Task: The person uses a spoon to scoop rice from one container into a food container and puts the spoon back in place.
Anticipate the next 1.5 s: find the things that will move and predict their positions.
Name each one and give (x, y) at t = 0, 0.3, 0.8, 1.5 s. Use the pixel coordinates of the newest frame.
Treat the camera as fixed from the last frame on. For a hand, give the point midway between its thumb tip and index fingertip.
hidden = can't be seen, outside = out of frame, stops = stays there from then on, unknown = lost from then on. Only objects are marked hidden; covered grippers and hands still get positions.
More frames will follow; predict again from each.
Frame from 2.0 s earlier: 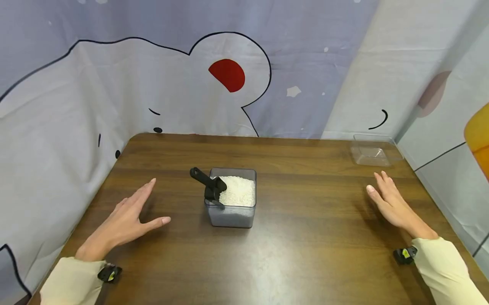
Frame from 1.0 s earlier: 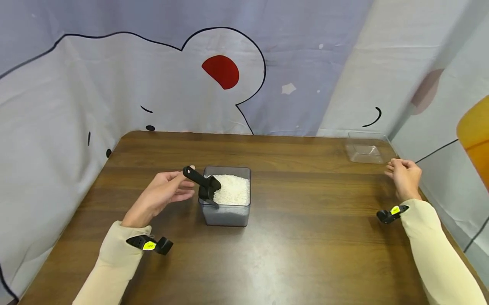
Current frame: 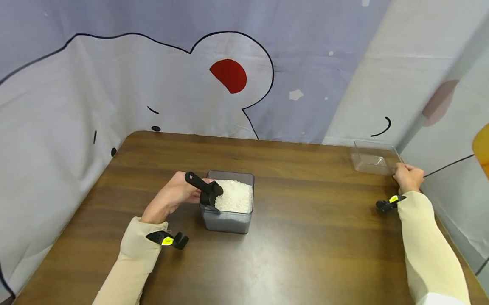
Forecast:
clear plastic food container: (376, 158) (369, 161) (353, 169) (322, 178)
right hand: (390, 164) (384, 167) (367, 177) (339, 183)

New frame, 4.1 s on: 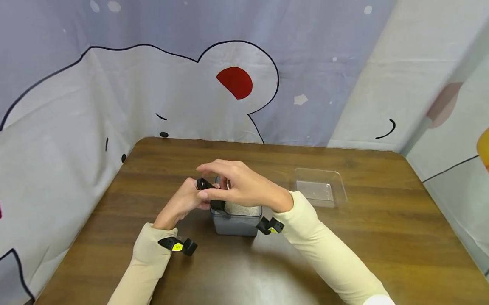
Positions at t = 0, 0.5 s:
black plastic scoop: (212, 192) (220, 186)
right hand: (200, 184) (208, 172)

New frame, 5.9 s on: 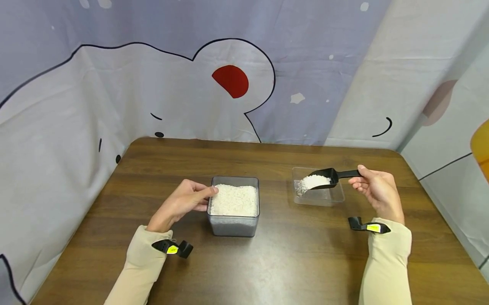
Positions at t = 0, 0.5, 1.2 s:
black plastic scoop: (330, 177) (330, 178) (324, 168)

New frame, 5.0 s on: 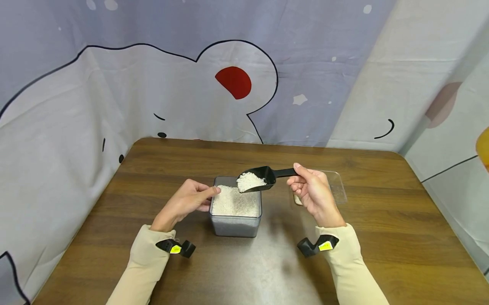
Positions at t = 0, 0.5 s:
black plastic scoop: (266, 177) (293, 168)
right hand: (290, 168) (314, 162)

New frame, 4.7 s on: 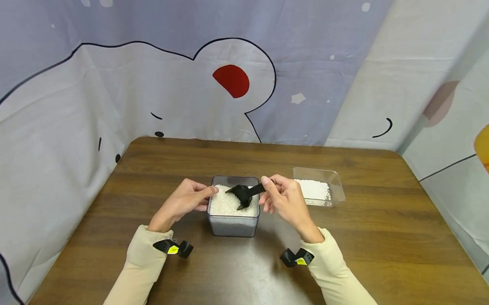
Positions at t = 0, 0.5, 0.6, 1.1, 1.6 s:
black plastic scoop: (246, 193) (246, 192) (245, 192) (248, 188) (253, 183)
right hand: (259, 185) (261, 184) (261, 182) (270, 175) (278, 171)

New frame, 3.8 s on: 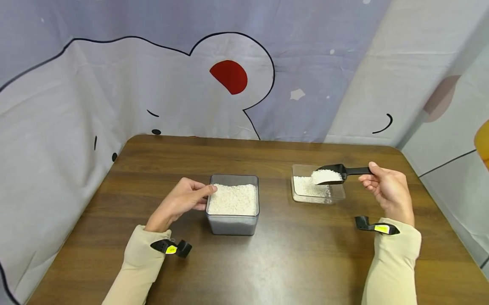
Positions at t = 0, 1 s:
black plastic scoop: (341, 173) (329, 166)
right hand: (362, 165) (352, 159)

